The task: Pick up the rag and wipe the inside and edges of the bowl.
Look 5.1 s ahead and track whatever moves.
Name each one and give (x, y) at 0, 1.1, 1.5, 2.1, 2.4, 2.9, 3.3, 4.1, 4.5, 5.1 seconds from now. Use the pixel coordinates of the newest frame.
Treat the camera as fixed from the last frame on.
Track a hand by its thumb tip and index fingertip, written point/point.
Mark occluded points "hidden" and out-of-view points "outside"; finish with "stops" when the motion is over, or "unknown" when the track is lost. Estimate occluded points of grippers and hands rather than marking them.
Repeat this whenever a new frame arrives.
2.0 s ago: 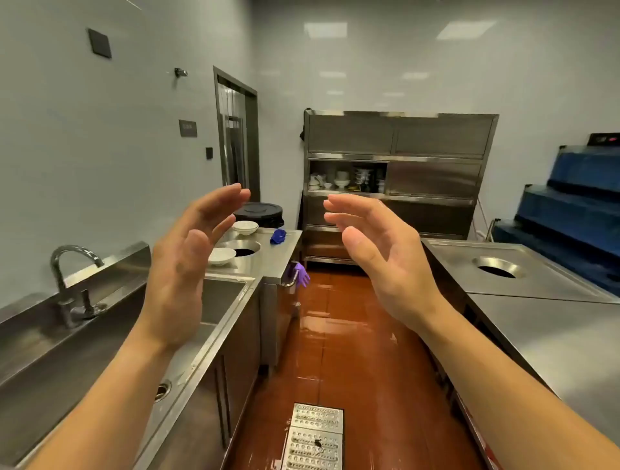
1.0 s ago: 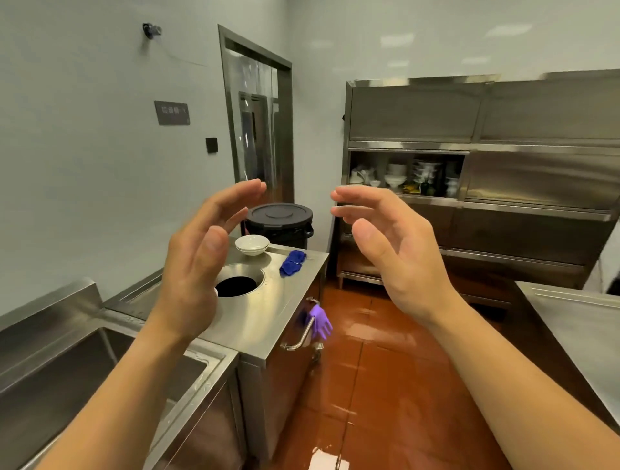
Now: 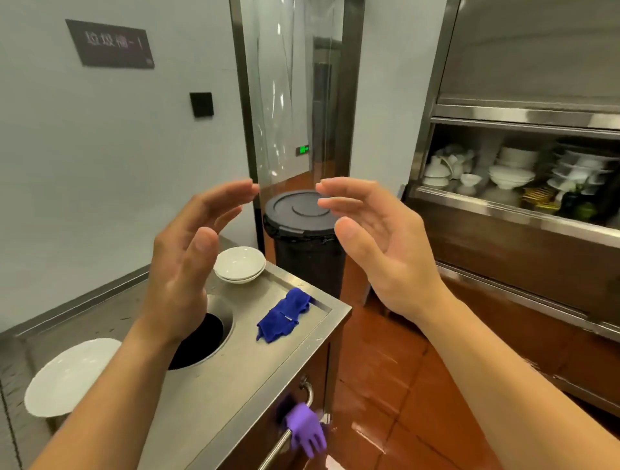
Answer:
blue rag: (283, 315) (283, 315) (283, 313) (229, 261) (154, 286) (102, 337) (107, 328) (113, 305) (98, 313) (136, 357)
white bowl: (76, 378) (76, 378) (76, 378) (76, 378) (76, 378) (76, 378) (80, 380) (114, 313) (105, 312) (105, 351)
left hand: (204, 212)/(249, 175) (277, 283)/(271, 282) (280, 313)/(267, 313) (223, 264)/(218, 252) (137, 280)/(122, 274) (63, 392)/(27, 409) (83, 406)/(64, 408) (87, 325)/(89, 327) (74, 330)/(80, 331) (68, 374)/(74, 372)
right hand: (337, 213)/(325, 180) (292, 271)/(285, 266) (281, 307)/(275, 303) (227, 265)/(221, 263) (151, 285)/(136, 282) (110, 327)/(97, 325) (115, 316)/(107, 317) (99, 311)/(98, 307) (78, 313)/(77, 311) (115, 363)/(110, 369)

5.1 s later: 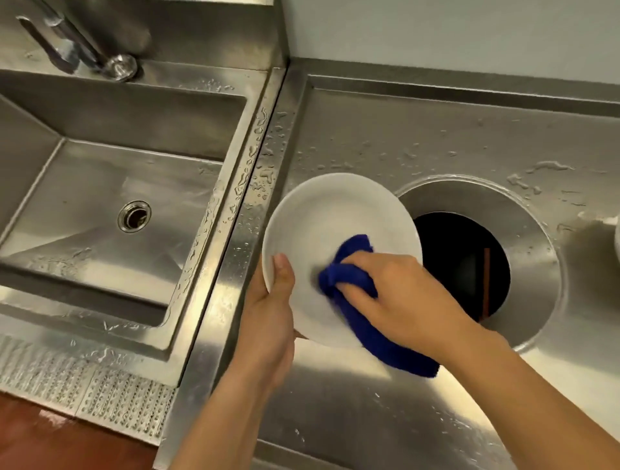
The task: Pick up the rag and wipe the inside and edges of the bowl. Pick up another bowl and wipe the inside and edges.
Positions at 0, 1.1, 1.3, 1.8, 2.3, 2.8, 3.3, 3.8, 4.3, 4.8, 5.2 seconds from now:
blue rag: (368, 305) (324, 359) (322, 361) (321, 363) (459, 318) outside outside outside outside outside outside
white bowl: (341, 260) (295, 344) (295, 346) (295, 333) stops
white bowl: outside outside outside outside outside outside outside outside outside outside (613, 203)
left hand: (279, 251)/(294, 236) (239, 338)/(247, 329) (243, 340)/(248, 328) (251, 325)/(234, 301) (373, 215)/(374, 179) outside outside outside outside outside/(615, 181) (579, 174)/(549, 173)
right hand: (340, 279)/(331, 273) (308, 311)/(303, 302) (304, 313)/(300, 304) (300, 314)/(298, 307) (467, 252)/(459, 244) outside outside outside outside outside (618, 159)/(606, 150)

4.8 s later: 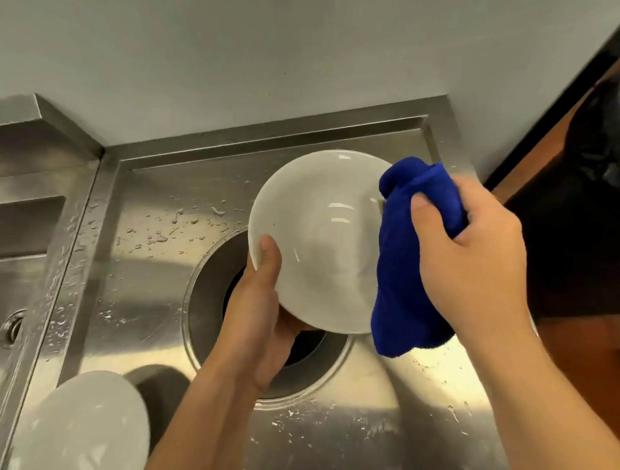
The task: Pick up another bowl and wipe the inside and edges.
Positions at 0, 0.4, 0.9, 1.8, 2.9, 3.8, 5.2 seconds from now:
blue rag: (412, 257) (204, 271) (158, 282) (268, 288) (91, 454) (87, 437) outside
white bowl: (337, 242) (237, 261) (173, 298) (59, 333) outside outside (60, 464)
left hand: (269, 237)/(286, 227) (161, 262)/(219, 239) (96, 303)/(163, 271) outside/(43, 293) outside outside outside/(13, 453)
right hand: (424, 193)/(416, 193) (192, 239)/(174, 235) (124, 258)/(147, 266) (246, 217)/(273, 243) (55, 423)/(83, 420) (66, 420)/(72, 412) (16, 449)/(26, 446)

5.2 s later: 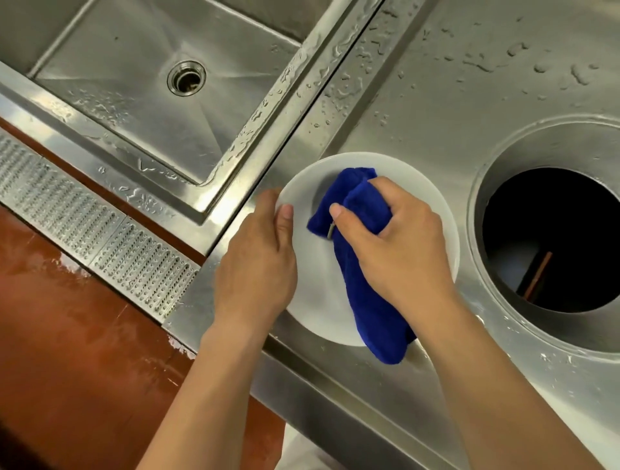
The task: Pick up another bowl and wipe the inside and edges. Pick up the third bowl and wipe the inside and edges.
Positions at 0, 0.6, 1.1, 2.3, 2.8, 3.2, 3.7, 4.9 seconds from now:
blue rag: (363, 262) hidden hidden outside outside outside (596, 207) (382, 281)
white bowl: (363, 248) (332, 300) stops
white bowl: hidden outside outside outside outside outside (445, 167) (350, 243)

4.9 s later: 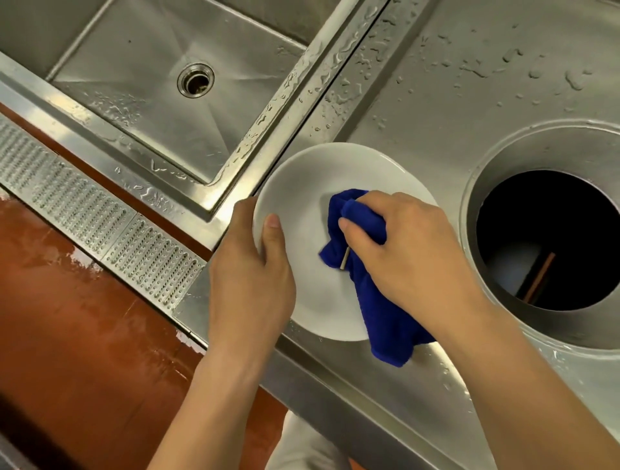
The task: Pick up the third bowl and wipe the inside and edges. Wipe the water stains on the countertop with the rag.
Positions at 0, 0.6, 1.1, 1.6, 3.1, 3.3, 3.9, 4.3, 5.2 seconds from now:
blue rag: (373, 276) (369, 265) (395, 251) outside (410, 155) (416, 146) (462, 66) (490, 51) outside
left hand: (273, 213)/(277, 196) (269, 199)/(248, 167) (358, 176)/(361, 150) outside (415, 151)/(437, 112) (423, 135)/(441, 100) (459, 47)/(474, 9) (516, 13)/outside outside
right hand: (347, 218)/(348, 221) (348, 208)/(345, 205) (387, 185)/(378, 182) outside (426, 150)/(439, 130) (429, 145)/(447, 117) (475, 51)/(496, 22) (513, 31)/(523, 2) outside

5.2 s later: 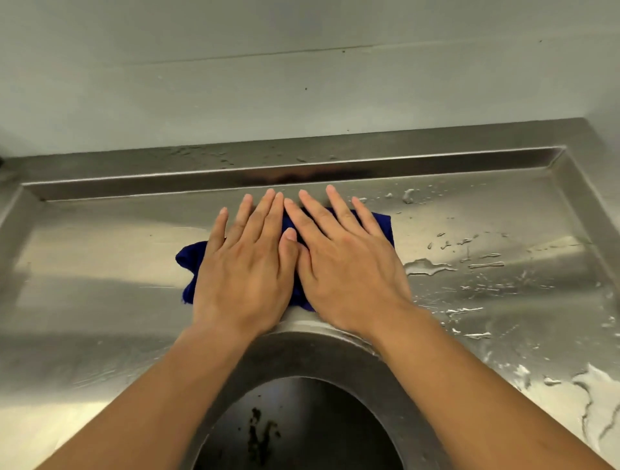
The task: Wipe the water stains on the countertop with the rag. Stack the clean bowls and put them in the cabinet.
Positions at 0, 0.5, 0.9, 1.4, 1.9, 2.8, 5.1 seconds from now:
blue rag: (293, 257) (425, 220) (464, 251) (579, 383) outside hidden hidden
left hand: (288, 230)/(280, 190) (421, 193)/(393, 152) (456, 227)/(428, 182) (555, 349)/(505, 274) outside/(566, 430) unknown
right hand: (295, 240)/(292, 197) (422, 204)/(412, 163) (458, 231)/(438, 191) (549, 347)/(520, 283) outside/(595, 448) unknown

